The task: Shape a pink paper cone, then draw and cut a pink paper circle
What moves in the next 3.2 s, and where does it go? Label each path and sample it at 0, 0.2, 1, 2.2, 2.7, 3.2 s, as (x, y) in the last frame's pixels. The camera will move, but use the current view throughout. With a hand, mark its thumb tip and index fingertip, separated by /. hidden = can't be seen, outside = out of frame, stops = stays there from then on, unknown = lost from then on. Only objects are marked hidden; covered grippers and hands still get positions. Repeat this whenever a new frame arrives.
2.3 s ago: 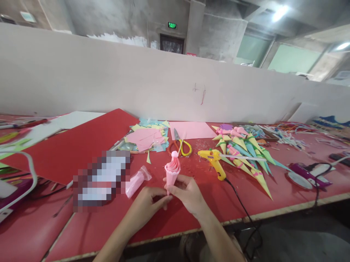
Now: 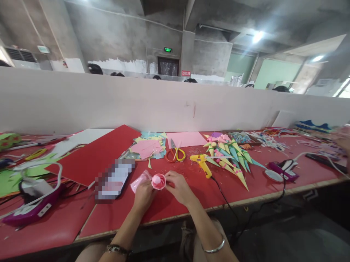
pink paper ice-cream cone: (159, 182) (152, 176) (251, 174) (230, 149) stops
left hand: (157, 184)/(157, 191) (159, 184)/(158, 192) (165, 186)/(161, 197) (165, 190)/(164, 198) (168, 190)/(168, 191) (167, 195)/(168, 197)
right hand: (161, 185)/(156, 186) (159, 184)/(158, 182) (236, 187)/(235, 188) (263, 148)/(265, 144) (173, 146)/(172, 149) unknown

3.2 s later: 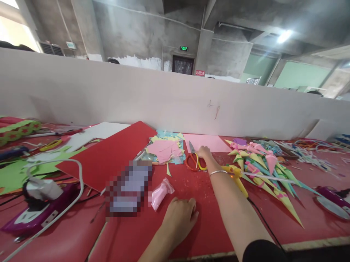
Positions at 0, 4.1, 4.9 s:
stack of pink paper sheets: (206, 143) (208, 127) (205, 135)

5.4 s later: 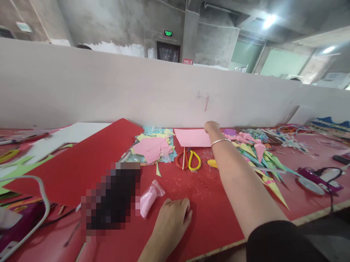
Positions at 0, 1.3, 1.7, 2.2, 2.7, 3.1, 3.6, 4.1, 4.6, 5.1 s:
single pink paper sheet: hidden hidden hidden hidden hidden hidden (186, 139) (184, 139) (175, 165) (166, 165)
stack of pink paper sheets: (193, 138) (201, 138) stops
left hand: (185, 212)/(187, 216) (186, 211)/(187, 214) (186, 211)/(187, 215) (186, 211)/(187, 215) (186, 211)/(187, 216) (186, 211)/(188, 216) (186, 210)/(187, 214) (187, 204)/(186, 208) (170, 189)/(174, 181) (166, 202)/(168, 204)
right hand: (199, 125)/(202, 123) (182, 147)/(186, 144) (184, 142)/(185, 140) (176, 146)/(183, 143) (176, 148)/(182, 145) (181, 144)/(183, 142) (183, 138)/(185, 135) (186, 133)/(187, 141) (167, 200)/(172, 201) (151, 237)/(164, 208)

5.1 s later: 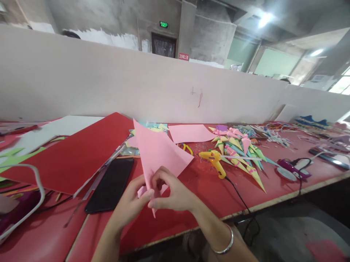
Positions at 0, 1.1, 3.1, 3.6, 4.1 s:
single pink paper sheet: (159, 155) (157, 156) (144, 161) (142, 162) (146, 187)
left hand: (157, 186)/(160, 189) (149, 190)/(148, 196) (130, 174)/(132, 170) (123, 172)/(123, 168) (146, 224)/(148, 208)
right hand: (144, 213)/(156, 191) (149, 202)/(147, 192) unknown

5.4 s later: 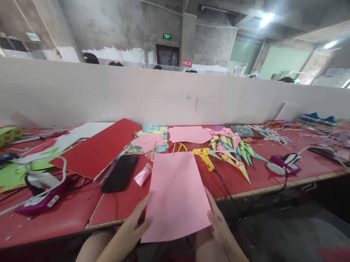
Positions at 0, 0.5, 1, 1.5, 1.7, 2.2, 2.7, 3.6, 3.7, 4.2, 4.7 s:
single pink paper sheet: (176, 195) (189, 204) (182, 211) (182, 195) (169, 193) (161, 180) stops
small plastic bag of pink clay: (143, 175) (143, 175) (142, 175) (135, 173) (116, 177) (126, 187) (131, 190) (155, 210) (155, 213) (155, 222) (157, 216)
left hand: (153, 213)/(153, 193) (154, 238)/(165, 220) (139, 179)/(139, 170) (136, 173)/(129, 166) (121, 172)/(115, 171) (123, 176)/(125, 175) (133, 181)/(130, 182) (159, 194)/(162, 205) (162, 197)/(161, 212) (160, 200)/(160, 218) (158, 206)/(156, 219)

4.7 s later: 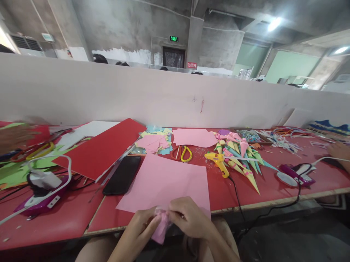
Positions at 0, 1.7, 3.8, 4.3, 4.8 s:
small plastic bag of pink clay: (161, 226) (147, 145) (148, 149) stops
left hand: (162, 215)/(160, 228) (148, 148)/(145, 143) (125, 160)/(122, 157) (126, 157)/(122, 154) (129, 162)/(125, 159)
right hand: (166, 213)/(177, 222) (169, 211)/(169, 189) stops

